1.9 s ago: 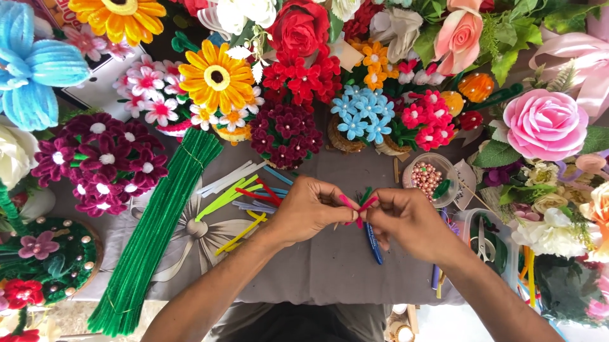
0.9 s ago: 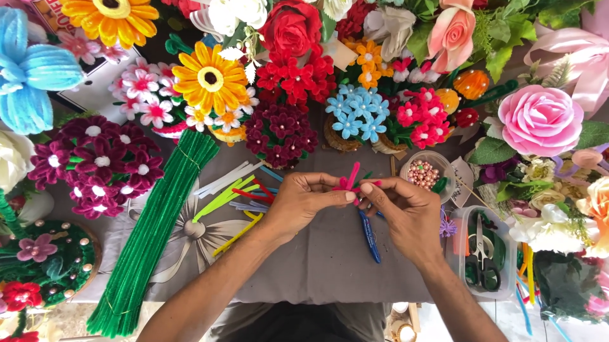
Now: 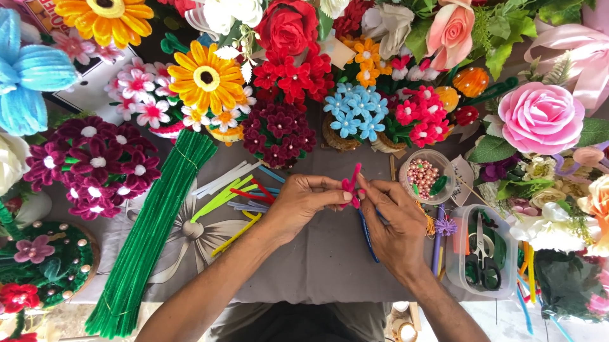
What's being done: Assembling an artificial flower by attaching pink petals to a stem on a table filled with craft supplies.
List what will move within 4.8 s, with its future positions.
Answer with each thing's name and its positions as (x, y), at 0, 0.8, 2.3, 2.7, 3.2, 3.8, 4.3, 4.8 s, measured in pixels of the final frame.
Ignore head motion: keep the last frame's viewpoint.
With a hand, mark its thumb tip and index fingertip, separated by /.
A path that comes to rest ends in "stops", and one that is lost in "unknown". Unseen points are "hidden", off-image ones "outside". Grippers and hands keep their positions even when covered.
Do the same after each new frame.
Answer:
small magenta pipe-cleaner flower with green stem: (353, 190) (350, 194) (353, 205) (353, 204) (348, 202) (355, 206) (357, 201) (359, 199)
left hand: (352, 198)/(351, 189) (350, 201)/(351, 191) (349, 215)/(350, 200) (350, 214)/(350, 199) (345, 206)/(350, 197) (351, 215)/(352, 201) (353, 212)/(354, 200) (355, 208)/(353, 195)
right hand: (363, 192)/(358, 176) (361, 199)/(356, 195) (360, 211)/(355, 208) (361, 212)/(356, 214) (363, 207)/(357, 198) (358, 212)/(360, 217) (368, 201)/(364, 202) (367, 194)/(364, 193)

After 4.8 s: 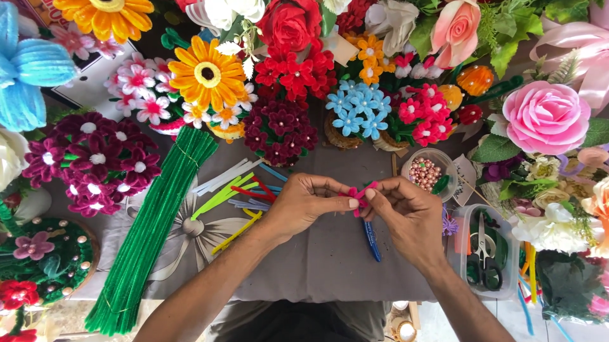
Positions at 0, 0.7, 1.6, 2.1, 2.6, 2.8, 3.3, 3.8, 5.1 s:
left hand: (357, 206)/(355, 193) (358, 207)/(356, 194) (358, 208)/(354, 196) (357, 198)/(352, 189) (354, 194)/(350, 188) (352, 186)/(352, 185) (355, 193)/(351, 188) (351, 194)/(352, 188) (347, 200)/(346, 198)
right hand: (369, 193)/(366, 192) (361, 199)/(360, 212) (359, 190)/(357, 194) (368, 189)/(364, 183) (361, 192)/(365, 184) (359, 188)/(363, 180) (362, 189)/(357, 180) (365, 196)/(359, 187) (360, 204)/(358, 203)

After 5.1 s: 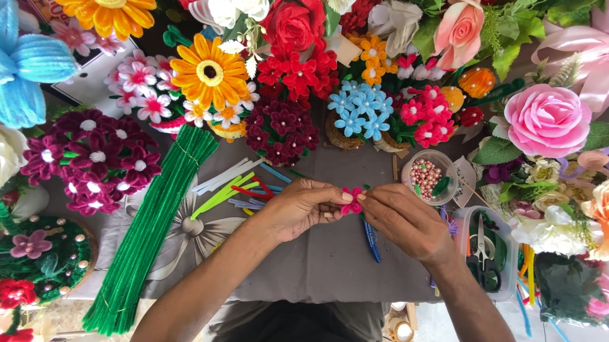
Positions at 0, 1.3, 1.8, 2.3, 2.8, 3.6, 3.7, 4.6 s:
small magenta pipe-cleaner flower with green stem: (352, 200) (357, 199) (352, 193) (354, 198) (356, 194) (358, 185) (358, 185) (354, 193)
left hand: (348, 201)/(347, 199) (355, 204)/(358, 197) (348, 194)/(348, 188) (354, 201)/(352, 192) (351, 195)/(349, 188) (353, 189)/(351, 179) (355, 190)/(354, 181) (358, 207)/(358, 192)
right hand: (362, 205)/(360, 204) (361, 202)/(362, 209) (361, 203)/(357, 190) (362, 203)/(360, 201) (364, 196)/(359, 200) (374, 202)/(371, 183) (366, 198)/(367, 184) (366, 193)/(363, 188)

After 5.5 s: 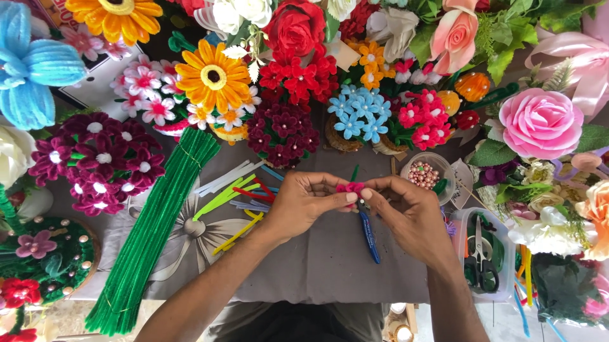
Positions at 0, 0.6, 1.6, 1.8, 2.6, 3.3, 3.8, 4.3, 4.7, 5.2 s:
left hand: (355, 200)/(354, 187) (359, 207)/(362, 199) (357, 194)/(356, 187) (358, 195)/(357, 186) (360, 200)/(356, 189) (356, 187)/(352, 178) (358, 190)/(355, 181) (356, 188)/(353, 179) (358, 194)/(355, 182) (353, 193)/(351, 185)
right hand: (367, 195)/(363, 193) (366, 197)/(363, 205) (368, 192)/(363, 196) (367, 189)/(364, 198) (367, 193)/(362, 201) (363, 188)/(358, 189) (366, 188)/(361, 196) (363, 188)/(358, 189) (366, 188)/(360, 199) (361, 204)/(358, 189)

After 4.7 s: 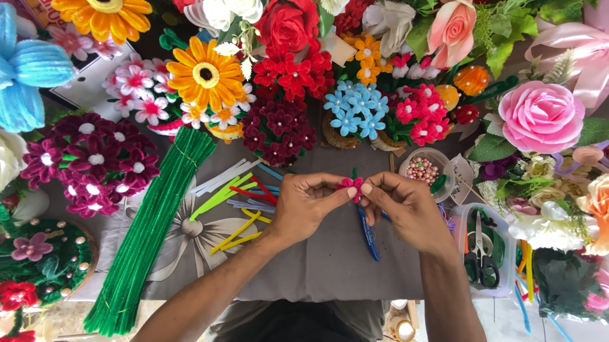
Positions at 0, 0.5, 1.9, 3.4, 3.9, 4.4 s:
right hand: (363, 185)/(358, 197) (359, 202)/(356, 187) (358, 191)/(358, 186) (361, 189)/(358, 190) (364, 192)/(359, 198) (359, 192)/(356, 194)

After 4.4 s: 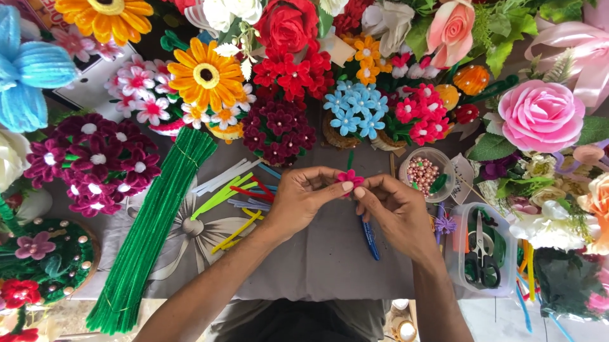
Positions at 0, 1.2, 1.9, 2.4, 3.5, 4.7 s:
small magenta pipe-cleaner flower with green stem: (350, 181) (351, 180) (352, 193) (349, 196) (354, 190) (347, 209)
left hand: (353, 186)/(350, 177) (348, 179)/(349, 173) (356, 199)/(353, 188) (356, 207)/(352, 193) (353, 196)/(352, 183) (354, 214)/(352, 212)
right hand: (359, 191)/(355, 194) (368, 184)/(363, 184) (357, 190)/(356, 187) (355, 193)/(351, 186) (367, 199)/(363, 188) (363, 215)/(354, 210)

